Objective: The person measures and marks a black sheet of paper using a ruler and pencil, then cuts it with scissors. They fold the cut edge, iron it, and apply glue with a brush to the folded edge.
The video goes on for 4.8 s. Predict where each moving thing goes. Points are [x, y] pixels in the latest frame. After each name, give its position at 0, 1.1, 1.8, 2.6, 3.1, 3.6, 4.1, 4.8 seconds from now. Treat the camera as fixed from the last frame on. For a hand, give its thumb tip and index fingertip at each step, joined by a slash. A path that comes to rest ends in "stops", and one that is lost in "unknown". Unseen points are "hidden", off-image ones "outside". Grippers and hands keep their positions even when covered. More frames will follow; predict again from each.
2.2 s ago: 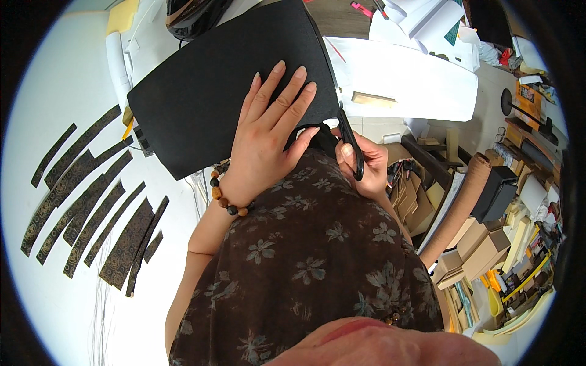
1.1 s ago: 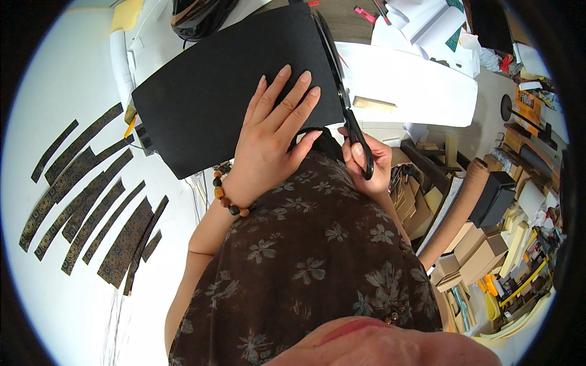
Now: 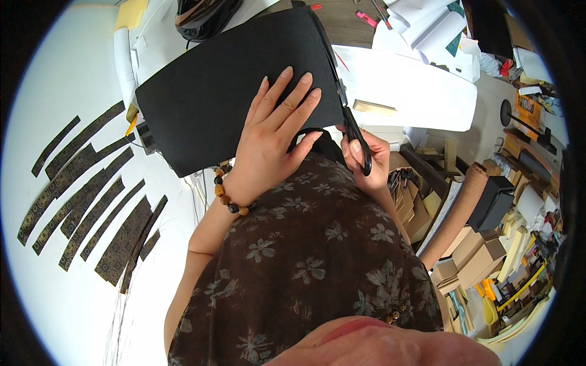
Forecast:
large black scissors: [345, 105] [343, 103] [343, 103] [373, 95] [349, 142] [368, 91] [374, 75] [377, 81]
right hand: [349, 142]/[339, 125] [343, 139]/[335, 121] [342, 139]/[335, 121] [389, 148]/[367, 130] [386, 212]/[353, 177] [407, 171]/[379, 135] [410, 151]/[384, 115] [410, 155]/[381, 117]

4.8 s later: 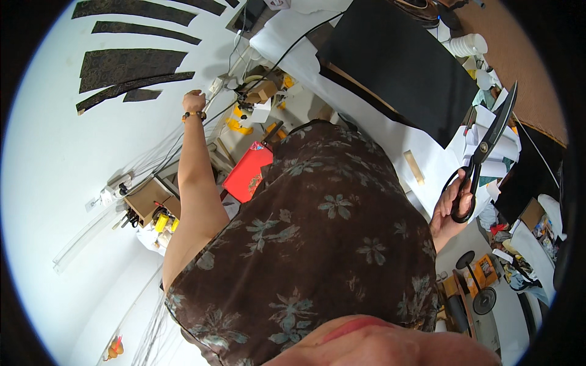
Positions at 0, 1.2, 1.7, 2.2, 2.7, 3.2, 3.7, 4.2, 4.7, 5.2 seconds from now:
black fabric sheet: [401, 68] [401, 68] [401, 68] [401, 68] [401, 68] [401, 68] [405, 73] [410, 74] [437, 97] [434, 114]
large black scissors: [482, 150] [479, 149] [478, 150] [478, 146] [497, 171] [444, 157] [447, 159] [432, 143] [453, 150] [483, 173]
left hand: [202, 91]/[200, 94] [198, 89]/[198, 96] [196, 88]/[198, 96] [191, 90]/[187, 97] [302, 42]/[299, 31] [440, 31]/[439, 19] [455, 70]/[449, 52] [450, 78]/[443, 62] [452, 78]/[466, 69] [357, 80]/[378, 71]
right hand: [471, 197]/[461, 168] [466, 194]/[458, 168] [465, 194]/[456, 168] [466, 192]/[457, 165] [481, 210]/[472, 175] [427, 165]/[423, 166] [429, 168]/[426, 168] [429, 144]/[417, 140] [447, 151]/[440, 144] [483, 145]/[500, 135]

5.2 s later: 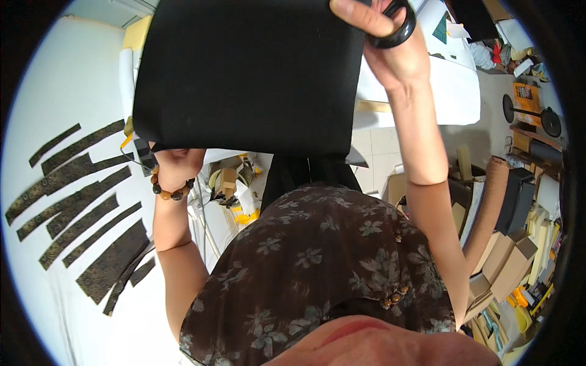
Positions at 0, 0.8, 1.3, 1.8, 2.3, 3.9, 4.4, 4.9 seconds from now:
black fabric sheet: [249, 71] [283, 132] [283, 104] [274, 113] [268, 128] [265, 133] stops
large black scissors: [396, 23] [348, 131] [398, 137] [340, 177] [335, 173] stops
left hand: [204, 133]/[195, 110] [268, 135]/[268, 129] [273, 126]/[273, 118] [279, 158]/[272, 149] [314, 142]/[321, 142] stops
right hand: [336, 1]/outside [318, 142]/[316, 96] [379, 152]/[383, 149] [342, 198]/[339, 191] [335, 199]/[333, 189] stops

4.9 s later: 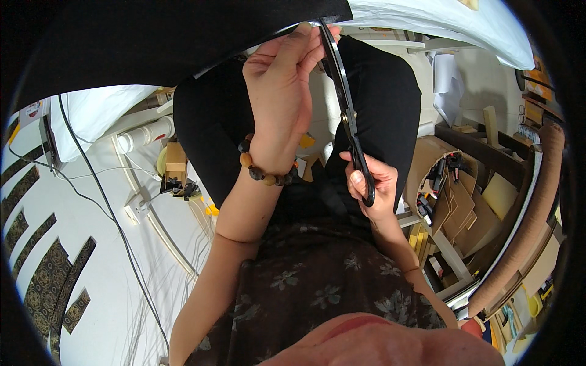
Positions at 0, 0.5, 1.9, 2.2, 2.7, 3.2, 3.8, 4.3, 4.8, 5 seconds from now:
black fabric sheet: [172, 33] [180, 32] [284, 14] [282, 16] [282, 18] [280, 20] [277, 21] outside hidden hidden
large black scissors: [349, 120] [352, 129] [292, 138] [293, 139] [293, 138] [293, 139] [302, 152] outside hidden hidden
left hand: [297, 32]/[317, 29] [304, 38]/[320, 30] [208, 72]/[210, 66] [208, 73]/[212, 68] [206, 72]/[209, 67] [205, 73]/[209, 69] [199, 79]/[209, 70] [142, 84]/[107, 66] [171, 19]/outside unknown
right hand: [350, 175]/[343, 152] [350, 185]/[345, 163] [291, 202]/[288, 176] [290, 202]/[287, 177] [290, 201]/[287, 176] [288, 201]/[287, 177] [300, 209]/[300, 188] [460, 37]/[471, 28] outside unknown

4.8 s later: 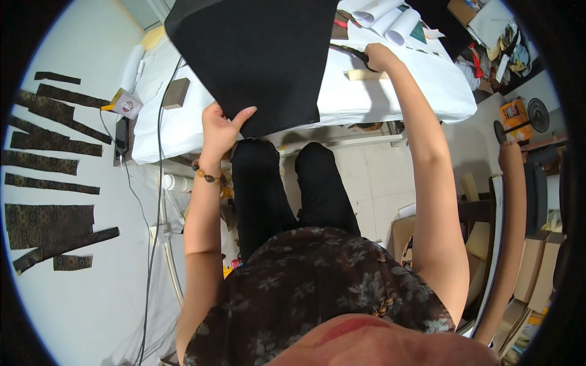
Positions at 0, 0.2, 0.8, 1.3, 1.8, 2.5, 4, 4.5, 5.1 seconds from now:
black fabric sheet: [261, 53] [264, 58] [295, 59] outside [269, 7] outside outside stops
left hand: [253, 110]/[246, 97] [235, 51]/[233, 44] outside outside outside outside outside outside outside
right hand: [372, 61]/[367, 56] [339, 13]/[321, 14] outside unknown

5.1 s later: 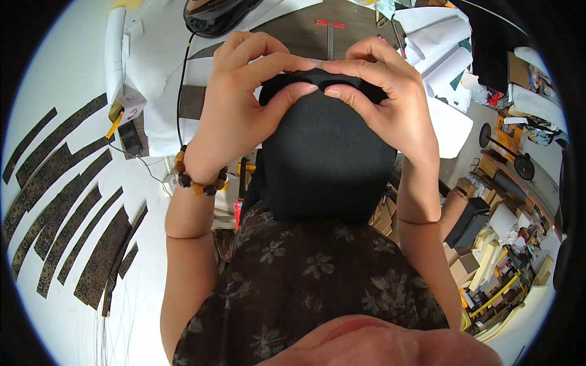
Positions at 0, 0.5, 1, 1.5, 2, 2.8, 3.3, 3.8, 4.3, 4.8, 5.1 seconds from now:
black fabric sheet: [328, 146] [317, 146] [319, 148] [315, 148] stops
left hand: [296, 86]/[308, 66] [278, 68]/[283, 52] [290, 94]/[294, 72] [289, 89]/[285, 72] [287, 90]/[288, 74] [289, 90]/[285, 75] [291, 91]/[283, 78] [291, 90]/[279, 81] [286, 92]/[275, 84] [293, 93]/[288, 79] [291, 94]/[283, 83]
right hand: [334, 93]/[332, 67] [318, 90]/[318, 69] [320, 91]/[320, 72] [316, 92]/[319, 73] [314, 90]/[318, 75] [313, 89]/[316, 74] [313, 86]/[316, 75] [313, 86]/[316, 75] [312, 87]/[317, 77] [314, 86]/[317, 77] [319, 87]/[321, 72]

